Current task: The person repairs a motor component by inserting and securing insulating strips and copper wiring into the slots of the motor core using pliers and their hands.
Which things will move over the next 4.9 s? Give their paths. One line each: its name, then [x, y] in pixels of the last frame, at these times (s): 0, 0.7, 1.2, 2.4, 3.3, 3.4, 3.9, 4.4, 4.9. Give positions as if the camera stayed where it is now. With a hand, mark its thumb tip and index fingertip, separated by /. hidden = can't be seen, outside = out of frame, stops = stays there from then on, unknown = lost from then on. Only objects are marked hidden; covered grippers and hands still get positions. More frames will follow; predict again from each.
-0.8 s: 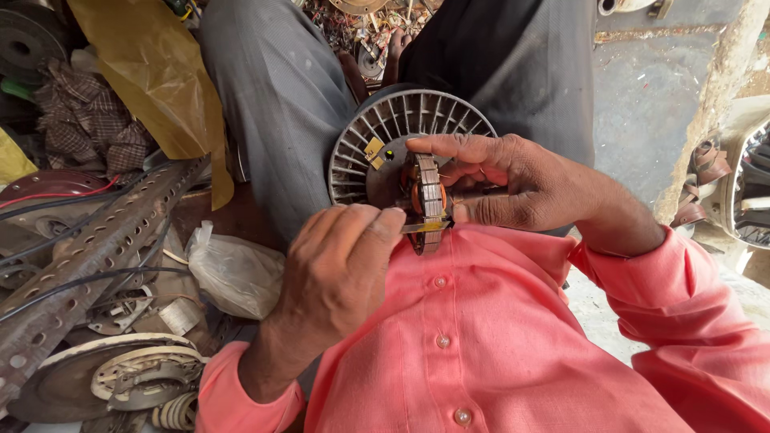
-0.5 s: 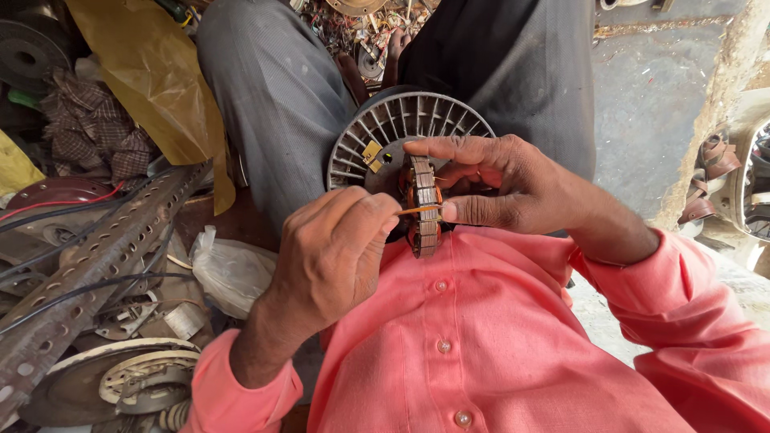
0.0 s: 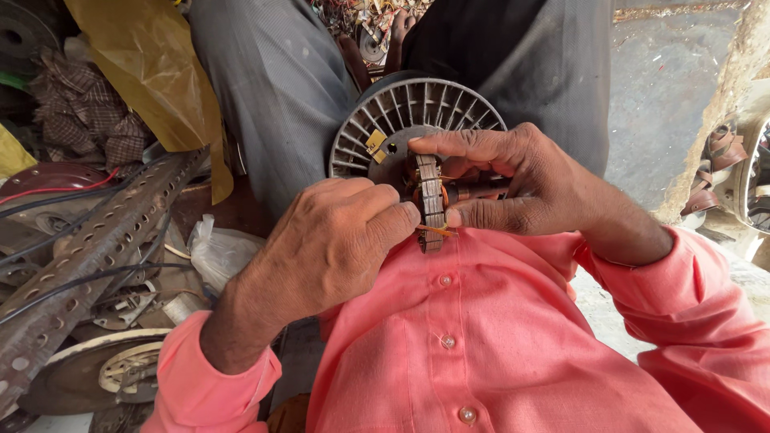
thin yellow blade tool: [428, 229] hidden hidden [401, 199] [403, 201] [403, 201] [404, 202] [403, 203] [406, 194]
left hand: [391, 229]/[395, 223] [402, 236]/[404, 213] [408, 225]/[401, 216] [414, 215]/[407, 200] [399, 238]/[400, 228] [399, 244]/[397, 231] [385, 207]/[390, 201] [416, 215]/[412, 206] [410, 211]/[405, 196]
right hand: [453, 223]/[415, 141] [453, 229]/[412, 139] [451, 224]/[412, 141] [447, 214]/[410, 137] [453, 234]/[409, 134] [452, 230]/[406, 137] [452, 213]/[415, 140] [450, 211]/[410, 135] [454, 215]/[419, 126]

